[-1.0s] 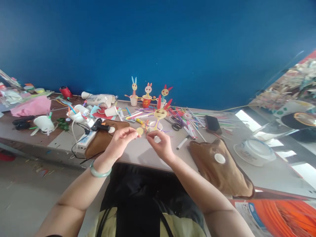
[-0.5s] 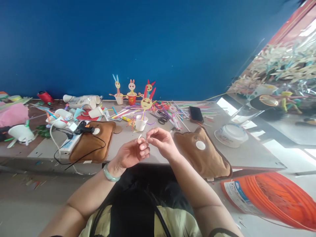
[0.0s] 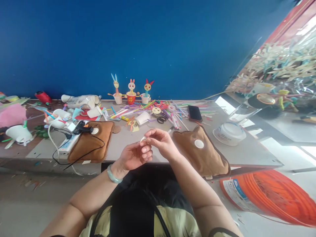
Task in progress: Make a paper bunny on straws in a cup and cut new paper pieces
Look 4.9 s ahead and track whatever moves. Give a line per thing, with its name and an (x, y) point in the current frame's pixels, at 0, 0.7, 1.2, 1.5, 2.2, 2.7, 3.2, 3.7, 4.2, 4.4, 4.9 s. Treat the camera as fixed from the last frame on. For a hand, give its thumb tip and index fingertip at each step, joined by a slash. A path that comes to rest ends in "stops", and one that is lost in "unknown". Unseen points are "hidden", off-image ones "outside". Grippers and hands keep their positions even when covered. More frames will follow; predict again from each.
small yellow paper circle: (143, 139) (148, 130) (157, 114) (160, 115) (157, 117) (158, 119) (164, 114) (161, 115) (153, 120) stops
left hand: (144, 142)/(140, 146) (147, 140)/(149, 150) (149, 114)/(146, 114) (158, 115)/(155, 114) (154, 117)/(154, 118) (156, 120)/(155, 121) (148, 119)/(144, 109) (146, 119)/(141, 106) (147, 121)/(139, 109) (147, 124)/(137, 110) (142, 117)/(136, 111)
right hand: (145, 138)/(146, 136) (150, 129)/(153, 133) (158, 112)/(161, 116) (161, 112)/(162, 114) (159, 117)/(159, 117) (158, 119)/(159, 121) (165, 111)/(167, 115) (161, 114)/(164, 117) (153, 119)/(155, 121) stops

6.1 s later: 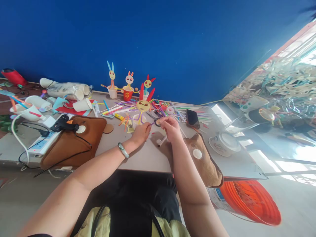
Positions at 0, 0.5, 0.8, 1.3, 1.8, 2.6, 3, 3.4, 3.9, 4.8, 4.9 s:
small yellow paper circle: (158, 122) (154, 126) stops
right hand: (159, 120)/(161, 122) (154, 121)/(156, 123) (154, 121)/(156, 123) (153, 121)/(156, 123) (153, 121)/(156, 123) (152, 122)/(156, 123) (152, 121)/(156, 123) (152, 122)/(155, 121) (151, 121)/(153, 123) stops

